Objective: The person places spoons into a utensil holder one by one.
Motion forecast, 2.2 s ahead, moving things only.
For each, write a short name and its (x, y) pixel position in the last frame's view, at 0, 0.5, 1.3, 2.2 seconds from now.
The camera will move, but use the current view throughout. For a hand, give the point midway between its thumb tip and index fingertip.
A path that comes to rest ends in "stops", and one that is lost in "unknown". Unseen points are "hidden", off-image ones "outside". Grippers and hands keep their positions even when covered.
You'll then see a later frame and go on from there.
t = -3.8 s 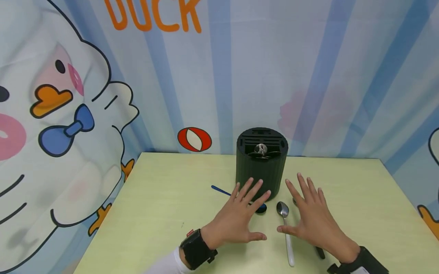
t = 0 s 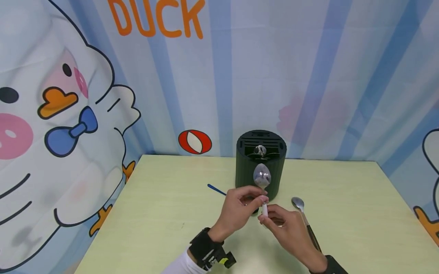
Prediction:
steel spoon with white handle: (264, 200) (262, 195) (260, 184) (259, 141)
left hand: (261, 192) (260, 190) (258, 182) (257, 144)
right hand: (257, 207) (264, 181) (258, 160) (260, 120)

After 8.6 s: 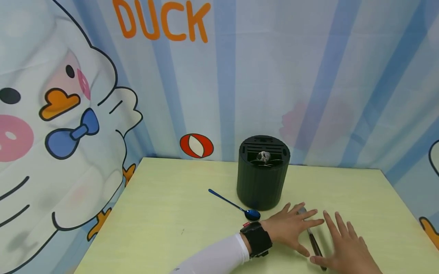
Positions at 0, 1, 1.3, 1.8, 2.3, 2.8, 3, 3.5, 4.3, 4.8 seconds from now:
steel spoon with black handle: (311, 237) (311, 242) (309, 243) (310, 241) (308, 227) (309, 212) (308, 206) (295, 194) (280, 182) (282, 167)
left hand: (308, 231) (299, 231) (295, 232) (295, 229) (296, 219) (291, 186) (283, 178) (289, 184) (279, 178) (277, 167)
right hand: (309, 224) (305, 237) (308, 244) (309, 241) (308, 228) (304, 213) (301, 207) (289, 198) (289, 179) (287, 155)

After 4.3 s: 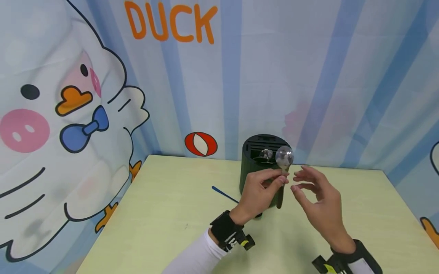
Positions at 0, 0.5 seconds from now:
steel spoon with black handle: (282, 178) (283, 163)
left hand: (281, 175) (280, 164)
right hand: (290, 176) (289, 151)

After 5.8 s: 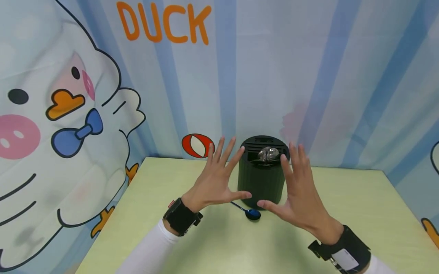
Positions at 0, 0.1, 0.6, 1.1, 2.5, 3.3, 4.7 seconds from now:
blue metallic spoon: (235, 204) (235, 204) (235, 204) (234, 204) (239, 220) (239, 214) (248, 210)

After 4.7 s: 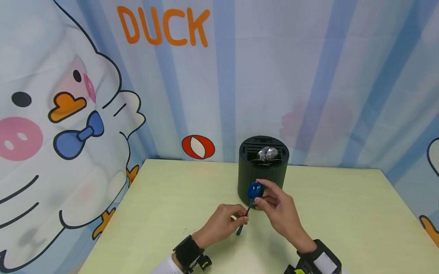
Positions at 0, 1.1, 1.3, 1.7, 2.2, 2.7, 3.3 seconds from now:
blue metallic spoon: (248, 209) (258, 199) (259, 196) (262, 184) (266, 168) (265, 146) (260, 124)
left hand: (247, 213) (257, 196) (258, 194) (261, 183) (264, 168) (264, 149) (257, 130)
right hand: (253, 187) (259, 177) (261, 174) (262, 161) (265, 145) (267, 123) (262, 106)

